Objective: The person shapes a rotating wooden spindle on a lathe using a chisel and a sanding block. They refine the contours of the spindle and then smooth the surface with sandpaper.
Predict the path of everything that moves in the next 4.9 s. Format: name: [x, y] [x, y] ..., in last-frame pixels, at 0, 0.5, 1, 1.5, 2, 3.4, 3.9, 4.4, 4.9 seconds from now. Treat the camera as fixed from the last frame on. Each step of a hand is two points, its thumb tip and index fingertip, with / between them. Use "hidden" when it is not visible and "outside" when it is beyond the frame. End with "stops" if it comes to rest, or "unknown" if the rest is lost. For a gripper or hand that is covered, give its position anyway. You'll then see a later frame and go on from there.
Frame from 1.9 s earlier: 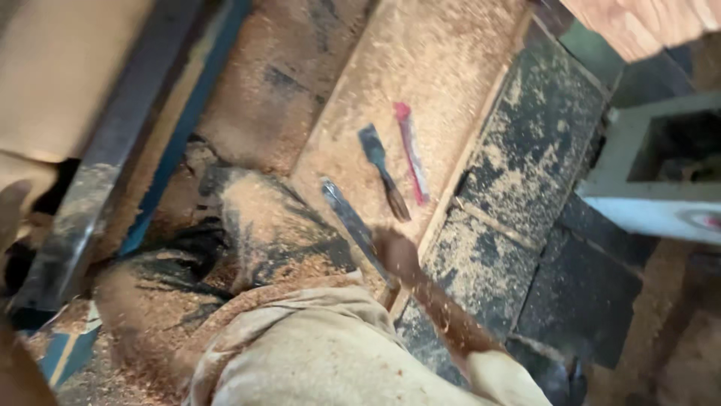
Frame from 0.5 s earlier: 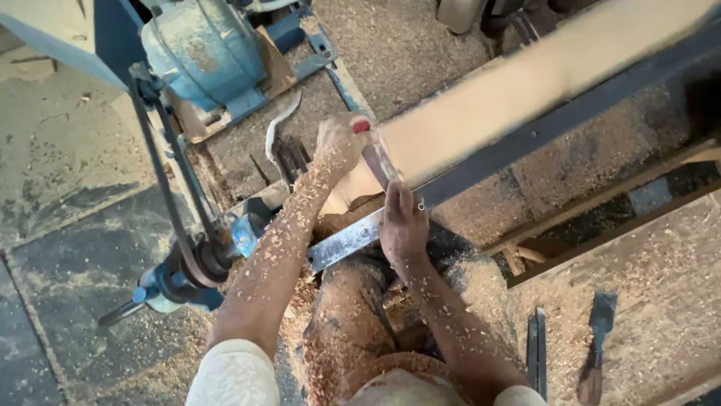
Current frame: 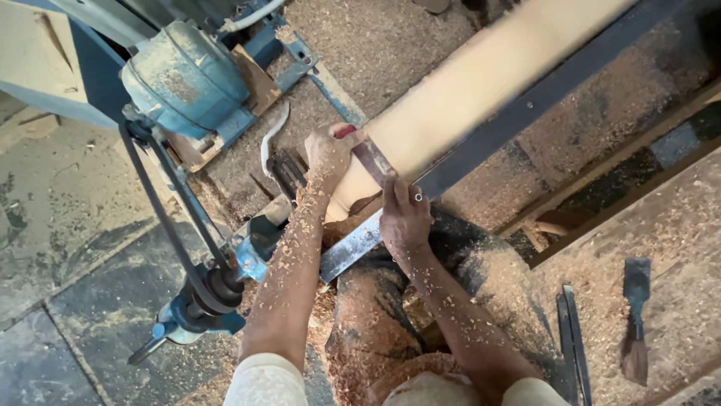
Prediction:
red and grey sandpaper strip: [370, 157] [366, 160] [369, 198] [383, 170] [389, 163] [387, 165] [393, 158] stops
left hand: [362, 134]/[351, 130] [360, 138]/[347, 136] [370, 190]/[357, 162] [368, 161]/[364, 150] [375, 154]/[373, 147] [376, 166]/[368, 142] [375, 152]/[370, 140] [376, 153]/[371, 137] [379, 155]/[370, 144]
right hand: [392, 202]/[393, 176] [391, 199]/[388, 175] [383, 214]/[387, 212] [389, 186]/[391, 191] [396, 185]/[394, 179] [392, 188]/[396, 195] [395, 185]/[398, 193] stops

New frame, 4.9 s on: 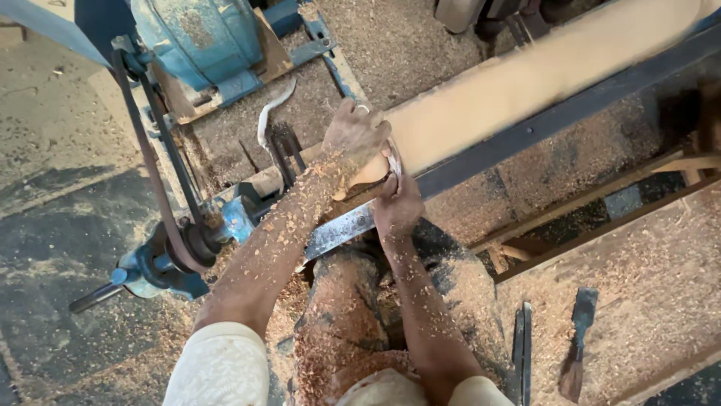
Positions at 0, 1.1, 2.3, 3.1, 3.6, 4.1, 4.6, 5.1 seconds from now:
red and grey sandpaper strip: [392, 158] [382, 152] [357, 165] [363, 157] [357, 158] [365, 155] [362, 160] [343, 169]
left hand: [383, 145]/[378, 133] [379, 138]/[372, 133] [354, 145]/[348, 129] [357, 138]/[345, 131] [347, 141]/[343, 131] [362, 132]/[357, 127] [362, 134]/[367, 124] [348, 143]/[344, 134]
right hand: [396, 175]/[394, 182] [384, 190]/[391, 166] [365, 205]/[372, 172] [380, 182]/[383, 162] [366, 193]/[375, 165] [370, 192]/[380, 165] [363, 197]/[369, 175] [354, 199]/[356, 177]

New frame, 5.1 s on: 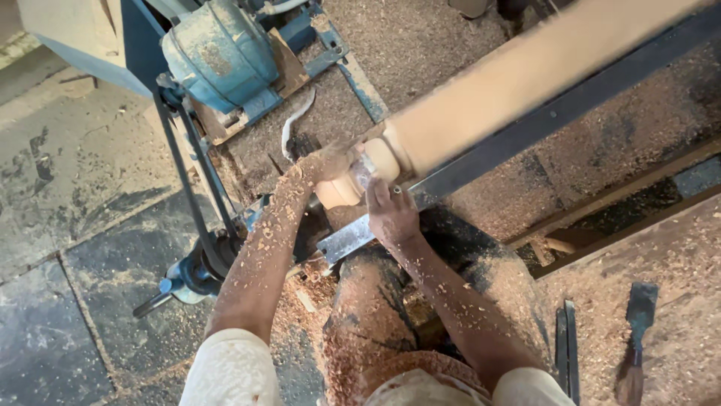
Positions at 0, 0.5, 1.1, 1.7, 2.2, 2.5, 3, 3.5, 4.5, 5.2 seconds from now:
red and grey sandpaper strip: [362, 171] [369, 171] [388, 160] [384, 162] [360, 177] [365, 172] [367, 174] [312, 144] [308, 137] [377, 170]
left hand: [364, 145]/[362, 136] [358, 153]/[358, 123] [391, 116]/[391, 81] [350, 121]/[370, 76] [324, 140]/[337, 85] [303, 177]/[306, 116] [296, 135]/[325, 107] [302, 165]/[318, 118] [305, 123]/[314, 150] [319, 133]/[334, 135]
right hand: [374, 200]/[374, 179] [378, 188]/[383, 193] [388, 171]/[398, 180] [387, 174]/[397, 183] [367, 182]/[380, 187] [374, 175]/[383, 182] [370, 179]/[375, 174] [368, 184]/[375, 183] [367, 183]/[370, 171] [381, 175]/[389, 176]

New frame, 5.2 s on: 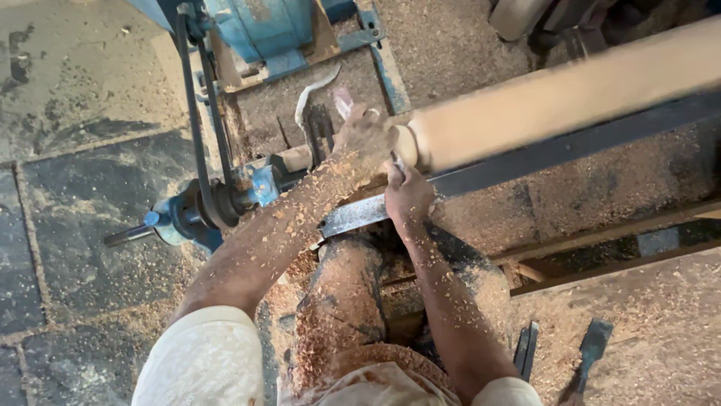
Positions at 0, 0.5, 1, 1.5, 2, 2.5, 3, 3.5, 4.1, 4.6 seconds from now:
red and grey sandpaper strip: [392, 157] [423, 144] [401, 151] [418, 152] [419, 152] [393, 154] [402, 154] [416, 144] [400, 149] [371, 158]
left hand: [350, 104]/[366, 109] [387, 91]/[396, 91] [414, 120]/[413, 116] [420, 123]/[415, 121] [422, 124]/[418, 122] [400, 134]/[395, 129] [356, 97]/[378, 96] [433, 129]/[430, 136] [400, 129]/[397, 122] [368, 135]/[365, 130]
right hand: [391, 163]/[397, 167] [410, 158]/[412, 163] [396, 158]/[404, 162] [405, 158]/[407, 167] [409, 155]/[411, 172] [395, 161]/[402, 168] [399, 157]/[405, 163] [420, 168]/[423, 157] [400, 180]/[410, 158] [380, 194]/[389, 165]

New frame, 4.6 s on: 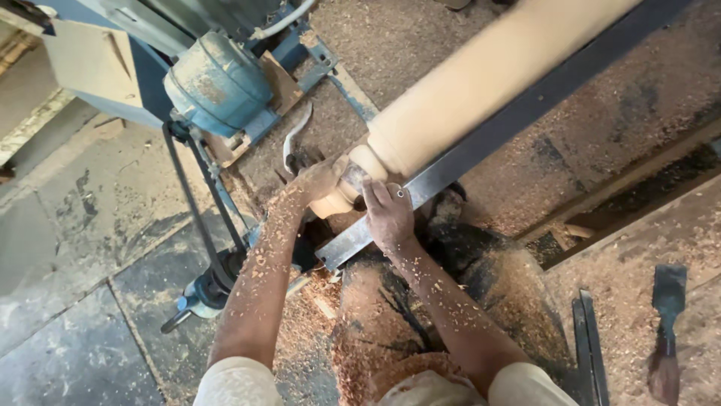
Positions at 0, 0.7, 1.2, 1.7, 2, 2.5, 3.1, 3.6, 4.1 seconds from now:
red and grey sandpaper strip: [355, 178] [379, 155] [373, 167] [349, 178] [361, 173] [371, 162] [375, 161] [364, 168] [383, 161]
left hand: [346, 158]/[346, 153] [374, 142]/[374, 132] [376, 145]/[379, 123] [349, 173]/[346, 160] [352, 160]/[351, 155] [325, 110]/[332, 116] [309, 102]/[317, 116] [299, 106]/[314, 120] [332, 94]/[342, 99]
right hand: [372, 208]/[368, 179] [383, 185]/[383, 170] [382, 198]/[379, 178] [369, 206]/[364, 195] [369, 185]/[374, 183] [380, 175]/[385, 174] [385, 175]/[393, 183] [379, 176]/[383, 170] [385, 170]/[389, 182]

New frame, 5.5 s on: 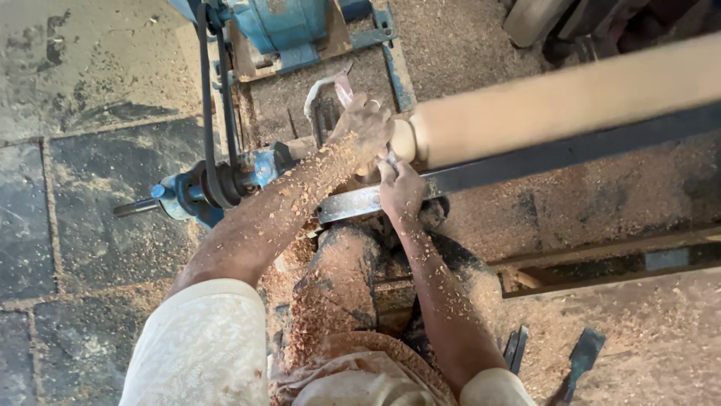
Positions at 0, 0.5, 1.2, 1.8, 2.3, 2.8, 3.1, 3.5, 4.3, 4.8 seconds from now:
red and grey sandpaper strip: [384, 155] [398, 148] [380, 149] [373, 160] [360, 166] [355, 165] [354, 168] [276, 154] [378, 157] [385, 156]
left hand: [322, 148]/[344, 118] [325, 147]/[371, 84] [323, 121]/[368, 64] [398, 130]/[402, 115] [369, 139]/[369, 143] [362, 137]/[366, 135] [359, 141]/[364, 135] [342, 173]/[343, 147] [383, 126]/[381, 128] [396, 118]/[396, 118]
right hand: [383, 161]/[390, 166] [400, 157]/[402, 167] [381, 165]/[387, 174] [378, 173]/[379, 161] [362, 188]/[366, 164] [353, 200]/[364, 172] [356, 200]/[363, 175] [354, 196]/[358, 183] [373, 168]/[381, 184] [381, 170]/[386, 182]

